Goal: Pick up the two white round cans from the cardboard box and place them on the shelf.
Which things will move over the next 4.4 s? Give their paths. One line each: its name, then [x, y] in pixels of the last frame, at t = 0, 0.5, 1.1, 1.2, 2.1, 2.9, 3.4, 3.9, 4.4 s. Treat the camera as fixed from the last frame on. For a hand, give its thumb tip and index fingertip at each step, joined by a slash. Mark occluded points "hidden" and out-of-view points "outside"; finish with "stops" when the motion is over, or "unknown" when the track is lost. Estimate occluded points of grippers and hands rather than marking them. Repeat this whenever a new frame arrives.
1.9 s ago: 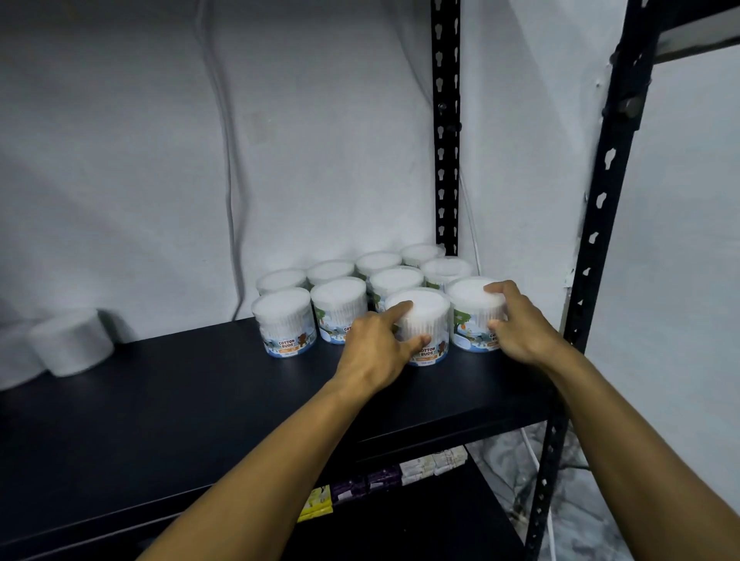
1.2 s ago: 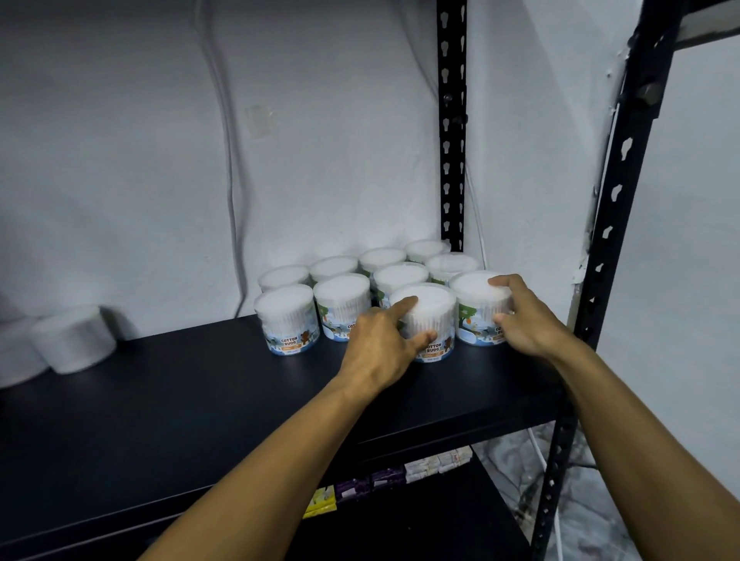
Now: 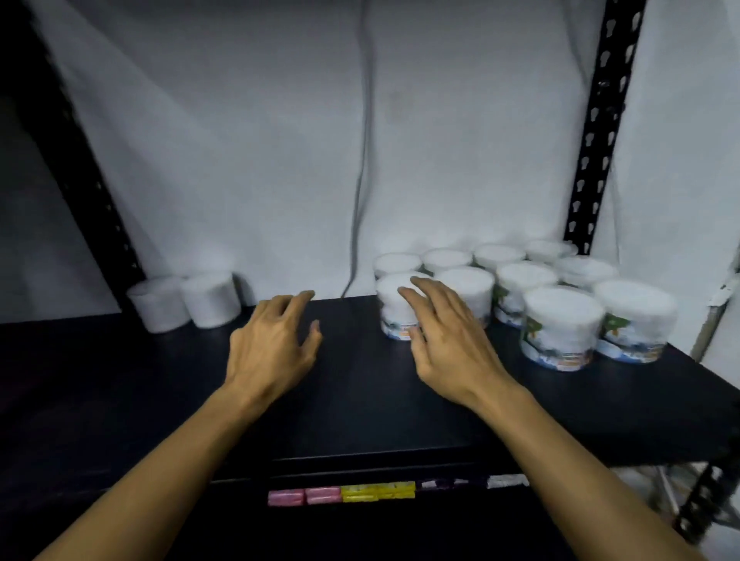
white round cotton bud can: [160, 304] [160, 304] [171, 304] [173, 305] [255, 360] [279, 378] [283, 378] [284, 379] [294, 380]
white round cotton bud can: [212, 298] [212, 298] [208, 301] [210, 302] [323, 353] [357, 370] [356, 373] [359, 374] [366, 376]
left hand: [317, 327]/[310, 293] [165, 311]/[138, 282] [155, 302]/[159, 300] [154, 302]/[161, 299] [249, 358]/[258, 344] [302, 363]/[231, 310] [279, 382]/[258, 305] [304, 368]/[247, 305] [309, 376]/[274, 311]
right hand: [418, 335]/[405, 292] [230, 315]/[220, 284] [196, 305]/[195, 281] [197, 306]/[197, 282] [311, 367]/[304, 326] [327, 371]/[364, 322] [342, 380]/[353, 346] [331, 379]/[355, 335] [348, 384]/[353, 345]

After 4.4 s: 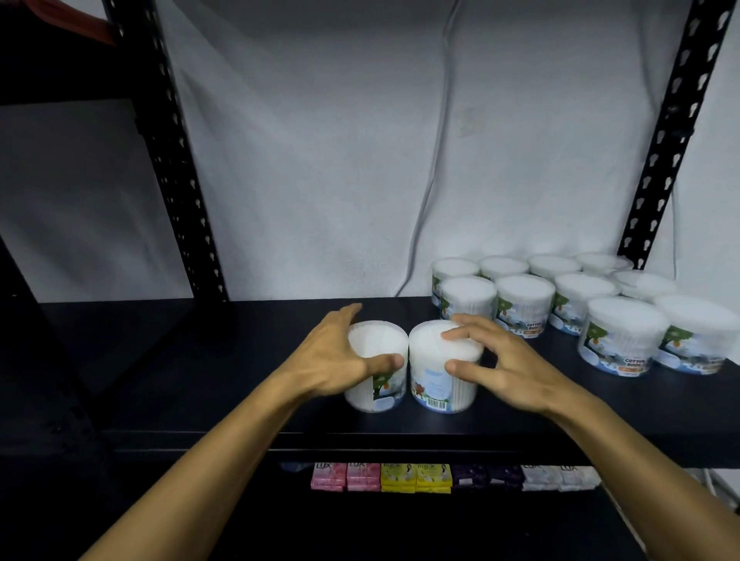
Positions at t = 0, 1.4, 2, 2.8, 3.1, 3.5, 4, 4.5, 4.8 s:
white round cotton bud can: [376, 365] [379, 366] [380, 367] [384, 368] [384, 367] [384, 368] [382, 367] [412, 365] [460, 357]
white round cotton bud can: [444, 365] [447, 365] [451, 368] [454, 368] [454, 367] [454, 366] [454, 367] [485, 365] [531, 358]
left hand: [401, 361]/[359, 303] [393, 353]/[366, 331] [397, 359]/[365, 328] [387, 361]/[377, 336] [386, 360]/[377, 336] [389, 362]/[375, 331] [375, 388]/[364, 337] [405, 383]/[396, 336] [456, 372]/[443, 327]
right hand: [442, 369]/[436, 337] [449, 365]/[456, 337] [455, 371]/[465, 327] [467, 365]/[461, 340] [467, 364]/[460, 337] [472, 369]/[463, 327] [459, 380]/[461, 333] [491, 375]/[490, 338] [542, 368]/[538, 335]

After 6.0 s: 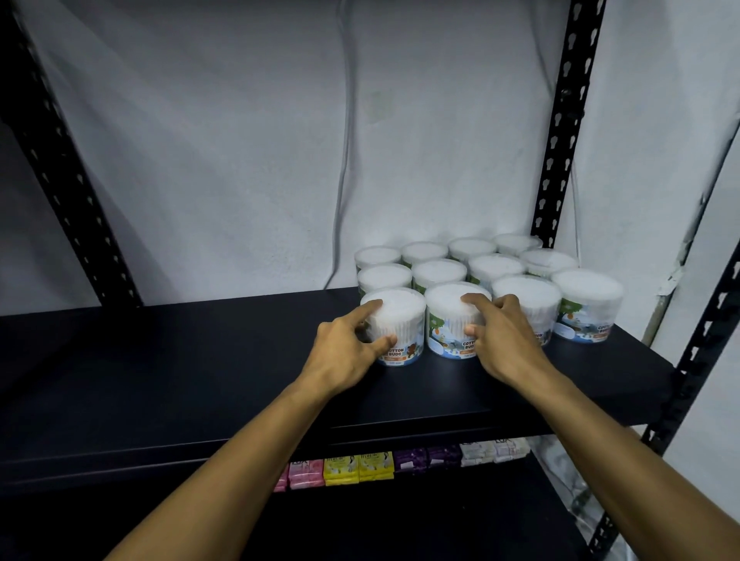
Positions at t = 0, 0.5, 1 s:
right hand: [485, 331]/[463, 293] [476, 330]/[464, 294] [478, 344]/[479, 299]

